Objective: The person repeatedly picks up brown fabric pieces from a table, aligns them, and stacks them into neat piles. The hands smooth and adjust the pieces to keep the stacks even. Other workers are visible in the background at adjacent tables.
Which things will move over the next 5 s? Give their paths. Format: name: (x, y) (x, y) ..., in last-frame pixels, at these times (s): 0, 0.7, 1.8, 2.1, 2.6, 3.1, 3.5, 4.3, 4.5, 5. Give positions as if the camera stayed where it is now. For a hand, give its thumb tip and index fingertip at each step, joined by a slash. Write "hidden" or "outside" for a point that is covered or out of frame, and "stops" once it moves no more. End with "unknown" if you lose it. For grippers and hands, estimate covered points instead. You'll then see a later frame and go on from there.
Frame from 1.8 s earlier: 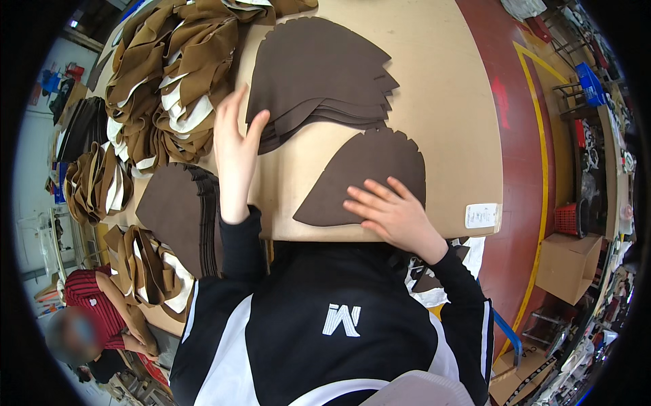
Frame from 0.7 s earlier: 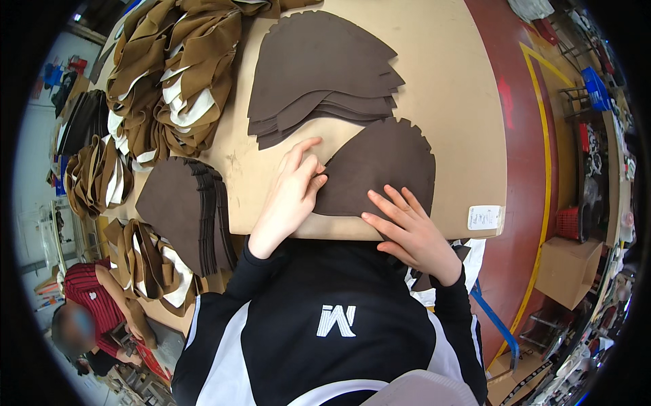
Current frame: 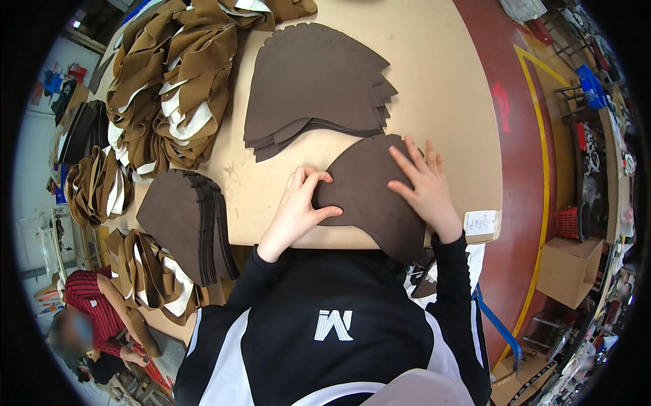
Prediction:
left hand: (338, 212)/(328, 180) (319, 169)/(312, 163) (310, 191)/(301, 170) (326, 208)/(311, 189) (320, 187)/(312, 180) (319, 175)/(309, 167) (242, 125)/(224, 107) (305, 166)/(296, 171) (266, 116)/(259, 128) (302, 169)/(290, 151)
right hand: (389, 184)/(392, 149) (457, 206)/(465, 177) (545, 314)/(587, 282) (374, 237)/(349, 213) (430, 162)/(428, 136) (443, 189)/(445, 162) (376, 229)/(364, 202) (434, 189)/(437, 158) (416, 201)/(417, 170) (381, 166)/(372, 142)

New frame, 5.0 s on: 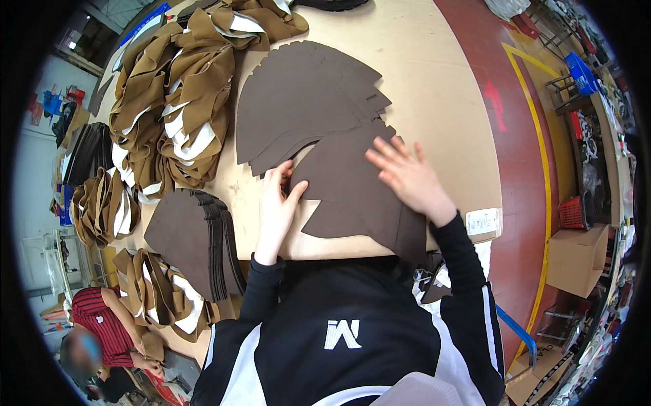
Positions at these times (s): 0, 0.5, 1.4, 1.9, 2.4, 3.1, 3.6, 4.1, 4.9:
thin stack of dark brown fabric pieces: (364, 198) (363, 208) (391, 210) (383, 207) (392, 208) (382, 210) (385, 179) (353, 164) (381, 197)
left hand: (305, 184)/(292, 167) (269, 145)/(260, 124) (334, 218)/(329, 214) (259, 147)/(242, 131) (348, 228)/(342, 210) (345, 226)/(329, 198) (326, 189)/(328, 171) (304, 183)/(300, 175) (248, 149)/(237, 138)
right hand: (381, 176)/(370, 153) (397, 223)/(386, 193) (430, 193)/(433, 164) (379, 238)/(365, 213) (428, 163)/(428, 139) (395, 204)/(389, 179) (454, 183)/(462, 159) (403, 185)/(407, 158) (428, 198)/(440, 173)

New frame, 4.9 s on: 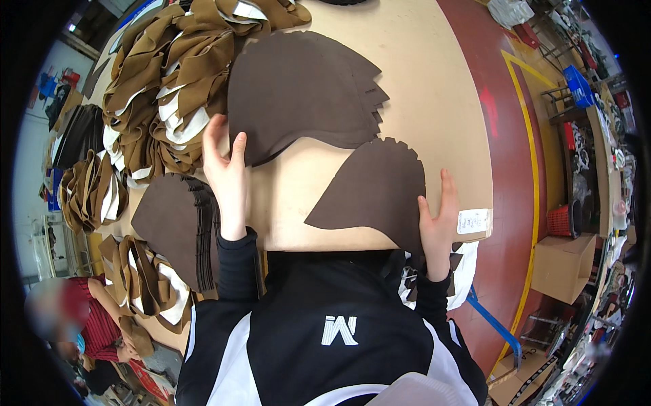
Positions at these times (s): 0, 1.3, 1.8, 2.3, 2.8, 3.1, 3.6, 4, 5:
thick stack of dark brown fabric pieces: (178, 225) (178, 225) (178, 225) (178, 225) (178, 225) (178, 225) (178, 225) (178, 225) (197, 231)
small bundle of dark brown fabric pieces: hidden (298, 97) (322, 165) (340, 159) (347, 166) (353, 163) (351, 139) (175, 224) hidden
left hand: (243, 134)/(233, 122) (267, 135)/(235, 122) (289, 183)/(270, 167) (296, 193)/(239, 140) (320, 182)/(295, 134) (323, 187)/(296, 146) (272, 186)/(241, 150) (136, 221)/(125, 195) (181, 272)/(188, 279)
right hand: (422, 195)/(435, 171) (337, 87)/(357, 59) (363, 171)/(362, 147) (384, 192)/(420, 125) (388, 178)/(419, 143) (386, 182)/(405, 154) (382, 189)/(391, 149) (214, 270)/(209, 242) (219, 250)/(222, 242)

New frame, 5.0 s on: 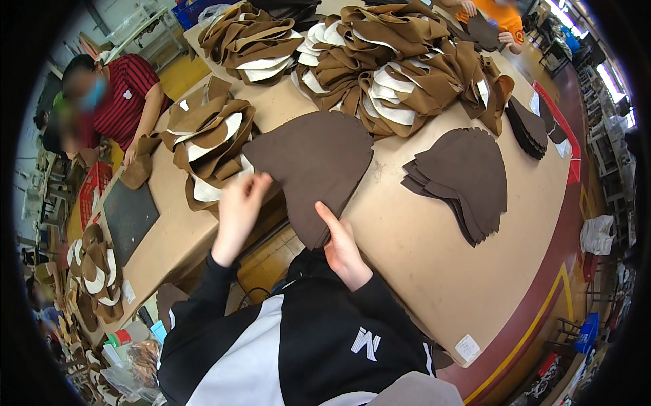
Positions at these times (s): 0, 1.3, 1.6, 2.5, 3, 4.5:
thick stack of dark brown fabric pieces: (313, 171) (437, 263) (448, 255) (456, 254) (443, 261) (535, 256)
left hand: (263, 178)/(258, 188) (383, 253)/(410, 209) (381, 253)/(421, 209) (427, 209)/(436, 195) (412, 218)/(423, 201) (482, 218)/(486, 211)
right hand: (321, 201)/(315, 197) (424, 302)/(473, 284) (432, 295)/(479, 276) (424, 295)/(488, 285) (424, 296)/(471, 290) (543, 273)/(536, 271)

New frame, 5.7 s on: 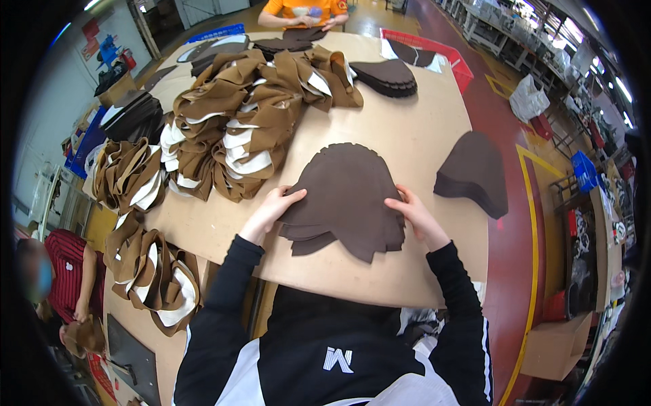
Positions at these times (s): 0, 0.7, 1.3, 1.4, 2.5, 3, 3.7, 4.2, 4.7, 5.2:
fanned pile of dark brown fabric pieces: (344, 201) (350, 276) (389, 228) (384, 229) (372, 200) (361, 215) (364, 209) (368, 219) (366, 220) (377, 210)
left hand: (305, 191)/(297, 192) (314, 299)/(313, 272) (336, 258)/(322, 190) (340, 253)/(325, 184) (344, 231)/(320, 169) (331, 249)/(313, 177) (327, 227)/(317, 174) (344, 250)/(325, 181) (328, 240)/(312, 193) (333, 237)/(328, 207)
right hand: (387, 196)/(393, 190) (384, 301)/(397, 281) (407, 269)/(452, 219) (403, 264)/(448, 213) (383, 239)/(419, 197) (375, 256)/(410, 199) (372, 247)/(405, 204) (366, 260)/(424, 196) (373, 248)/(398, 224) (384, 254)/(411, 230)

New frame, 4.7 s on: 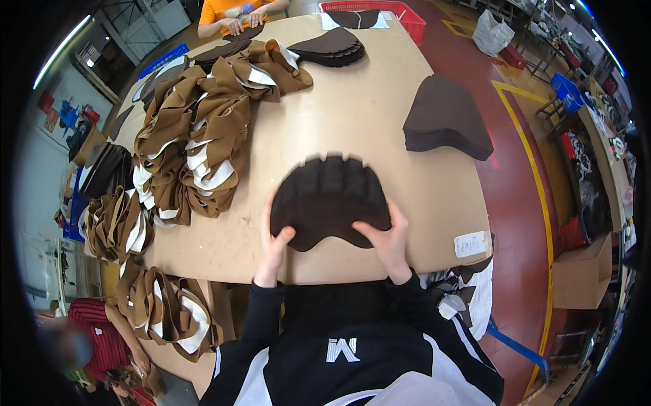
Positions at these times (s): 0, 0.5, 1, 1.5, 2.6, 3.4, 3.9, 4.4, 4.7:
fanned pile of dark brown fabric pieces: (330, 203) (342, 188) (382, 178) (450, 105) (447, 106) (454, 106) stops
notched stack of dark brown fabric pieces: (330, 48) (330, 48) (330, 48) (330, 48) (330, 48) (337, 48) (339, 46) stops
left hand: (301, 232)/(276, 190) (312, 226)/(299, 198) (337, 225)/(339, 199) (434, 104)/(421, 112) (415, 147)/(399, 115) (371, 163)/(377, 157) (373, 160)/(380, 156) (375, 158)/(384, 155) (369, 155)/(378, 152)
right hand: (351, 227)/(372, 195) (367, 229)/(389, 197) (409, 214)/(427, 185) (477, 116)/(484, 115) (478, 154)/(484, 107) (356, 51)/(361, 71) (348, 39)/(347, 48) (352, 37)/(356, 40) (363, 39)/(365, 42)

